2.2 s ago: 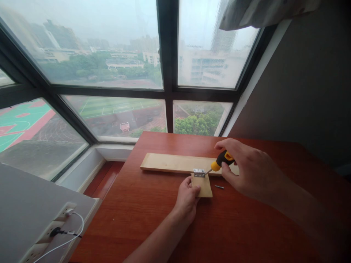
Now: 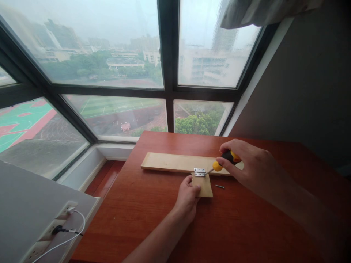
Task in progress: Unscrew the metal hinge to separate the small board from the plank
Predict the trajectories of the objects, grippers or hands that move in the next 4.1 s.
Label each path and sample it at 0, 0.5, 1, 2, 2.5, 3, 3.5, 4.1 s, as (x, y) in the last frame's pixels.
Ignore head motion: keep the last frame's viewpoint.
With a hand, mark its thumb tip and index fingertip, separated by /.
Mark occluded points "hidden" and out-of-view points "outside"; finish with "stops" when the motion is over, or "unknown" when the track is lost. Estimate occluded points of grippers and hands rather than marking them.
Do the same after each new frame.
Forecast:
right hand: (223, 159)/(222, 154) (222, 155)/(221, 145) (223, 156)/(220, 148) (228, 161)/(220, 146) (224, 162)/(217, 144) stops

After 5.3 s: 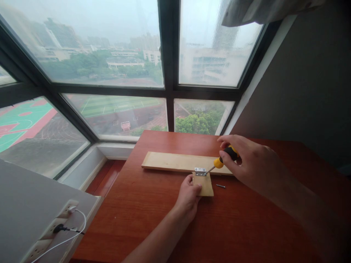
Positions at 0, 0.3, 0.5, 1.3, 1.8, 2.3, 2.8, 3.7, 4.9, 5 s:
yellow and black screwdriver: (220, 161) (220, 160) (221, 161) (221, 159) (220, 160) (220, 158) (220, 158) (220, 157) (233, 161) (238, 174)
right hand: (226, 153)/(221, 142) (221, 154)/(223, 144) (225, 154)/(224, 147) (224, 152)/(222, 142) (227, 156)/(220, 141) (230, 156)/(220, 140) (231, 157)/(220, 138) (232, 155)/(221, 136) (236, 153)/(223, 139) (226, 152)/(217, 148)

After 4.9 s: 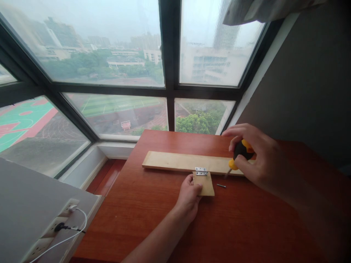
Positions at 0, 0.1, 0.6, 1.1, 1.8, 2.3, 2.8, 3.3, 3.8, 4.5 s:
yellow and black screwdriver: (235, 161) (239, 174) hidden hidden hidden hidden hidden hidden hidden (239, 174)
small wooden board: (204, 184) (204, 184) (204, 185) (204, 184) (204, 184) (204, 185) (204, 184) (201, 186) (197, 188) (192, 188)
metal screw: (206, 173) (206, 173) (206, 173) (206, 173) (207, 171) (208, 170) (220, 184) stops
left hand: (205, 187)/(200, 175) (205, 186)/(200, 175) (206, 186)/(201, 175) (205, 187)/(201, 175) (205, 187)/(201, 175) (206, 187)/(201, 176) (204, 188)/(201, 176) (201, 190)/(198, 177) (197, 189)/(195, 177) (185, 187)/(187, 175)
right hand: (238, 153)/(224, 139) (227, 152)/(218, 147) (206, 169)/(211, 174) (209, 171)/(210, 175) (209, 169)/(206, 173) (210, 167)/(208, 172) (227, 181)/(224, 184) (223, 184)/(222, 185) (229, 181)/(222, 179) (236, 148)/(238, 145)

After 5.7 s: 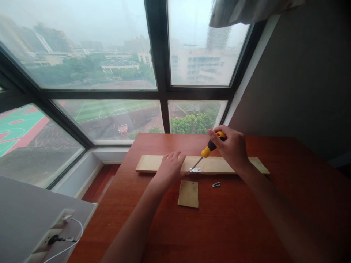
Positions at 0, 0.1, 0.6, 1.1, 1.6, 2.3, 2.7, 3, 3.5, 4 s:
yellow and black screwdriver: (207, 150) (206, 150) (203, 149) (199, 149) (199, 151) (198, 152) stops
right hand: (210, 132)/(213, 138) (210, 132)/(213, 138) (201, 129)/(206, 135) (195, 129)/(203, 134) (198, 139)/(201, 131) (194, 139)/(204, 138) (193, 138)/(203, 137) (192, 137)/(201, 138) (195, 142)/(190, 133) (197, 146)/(188, 132)

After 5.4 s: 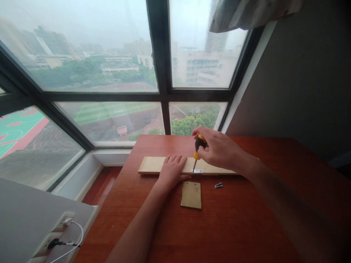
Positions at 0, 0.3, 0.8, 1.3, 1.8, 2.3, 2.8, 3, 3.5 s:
yellow and black screwdriver: (198, 153) (199, 153) (199, 153) (199, 151) (209, 150) (209, 151) stops
right hand: (199, 146)/(194, 138) (199, 143)/(195, 136) (201, 144)/(196, 137) (201, 144)/(196, 137) (212, 141)/(206, 133) (211, 141)/(208, 133) (205, 139)/(208, 137) (206, 147)/(199, 133) (207, 143)/(204, 137)

